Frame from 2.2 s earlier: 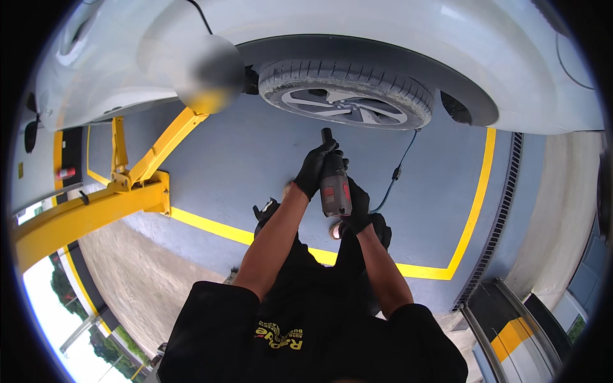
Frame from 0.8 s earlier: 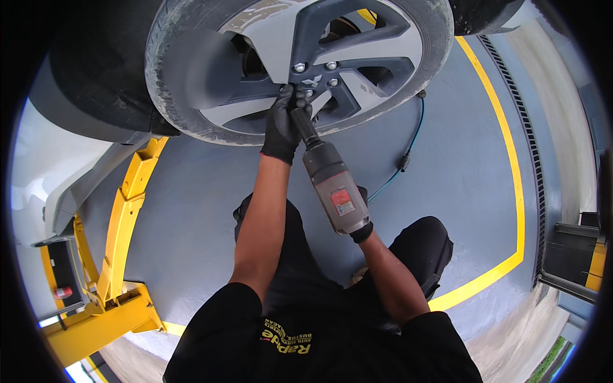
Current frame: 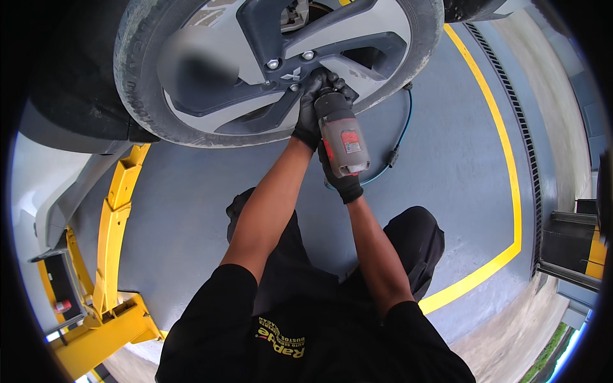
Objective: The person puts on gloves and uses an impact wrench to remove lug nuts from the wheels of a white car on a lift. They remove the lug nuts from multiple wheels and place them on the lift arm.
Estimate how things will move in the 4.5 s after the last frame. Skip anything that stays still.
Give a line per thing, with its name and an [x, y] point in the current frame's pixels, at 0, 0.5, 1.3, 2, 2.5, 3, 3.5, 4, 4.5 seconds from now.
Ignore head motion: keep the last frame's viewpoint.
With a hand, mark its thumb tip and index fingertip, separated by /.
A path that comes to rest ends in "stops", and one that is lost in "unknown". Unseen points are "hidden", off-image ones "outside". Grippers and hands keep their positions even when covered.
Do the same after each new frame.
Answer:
grey and red impact wrench: [340, 134] [347, 138] [324, 143] [334, 178] [307, 135] [297, 141] [281, 170] [282, 153] [287, 186]
bunch of chrome lug nuts: hidden hidden hidden [310, 91] [297, 101] [284, 112] [272, 124] [273, 121] [275, 118]
left hand: [319, 76]/[331, 83] [326, 73]/[333, 80] [309, 90]/[318, 98] [308, 81]/[316, 85] [273, 69]/[301, 74] [258, 69]/[293, 66] [251, 105]/[273, 104] [265, 92]/[289, 96] [255, 93]/[281, 94]
right hand: [321, 156]/[319, 144] [321, 161]/[319, 147] [305, 163]/[306, 152] [320, 191]/[322, 174] [295, 164]/[291, 145] [285, 170]/[282, 152] [294, 183]/[291, 166] [278, 169]/[276, 156] [289, 195]/[289, 176]

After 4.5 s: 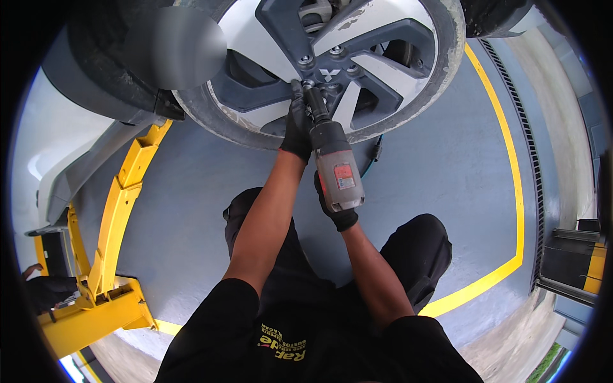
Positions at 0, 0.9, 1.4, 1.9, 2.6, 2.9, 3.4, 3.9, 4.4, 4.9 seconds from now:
grey and red impact wrench: [336, 166] [320, 201] [346, 236] [231, 297] [163, 286] [158, 262] [113, 264] stops
bunch of chrome lug nuts: [308, 111] [307, 105] [232, 171] [115, 310] [95, 300] [90, 297] stops
left hand: [292, 84]/[317, 88] [279, 95]/[295, 93] [213, 162]/[228, 151] [102, 310]/[104, 302] [86, 290]/[86, 293] [87, 293]/[84, 290] [87, 292]/[82, 289] [90, 292]/[75, 291] [101, 321]/[97, 324] outside
right hand: [312, 188]/[313, 170] [326, 210]/[335, 179] [314, 256]/[313, 246] [246, 312]/[249, 309] [198, 288]/[193, 275] [165, 256]/[159, 248] [132, 279]/[129, 272] [157, 275]/[156, 270] [96, 299]/[92, 294] [94, 284]/[97, 280]

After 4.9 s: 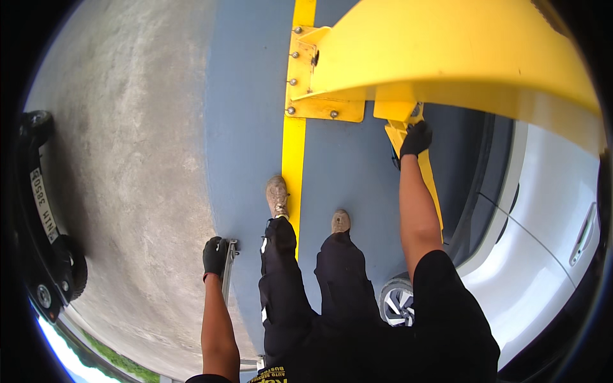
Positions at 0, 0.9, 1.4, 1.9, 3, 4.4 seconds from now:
grey and red impact wrench: [376, 60] [376, 60] [377, 75] [378, 9] outside outside
left hand: [220, 246]/[217, 245] outside outside outside outside outside
right hand: [408, 116]/[405, 118] [336, 6]/[340, 10] [373, 67]/[386, 88] [367, 2]/[380, 17] outside outside

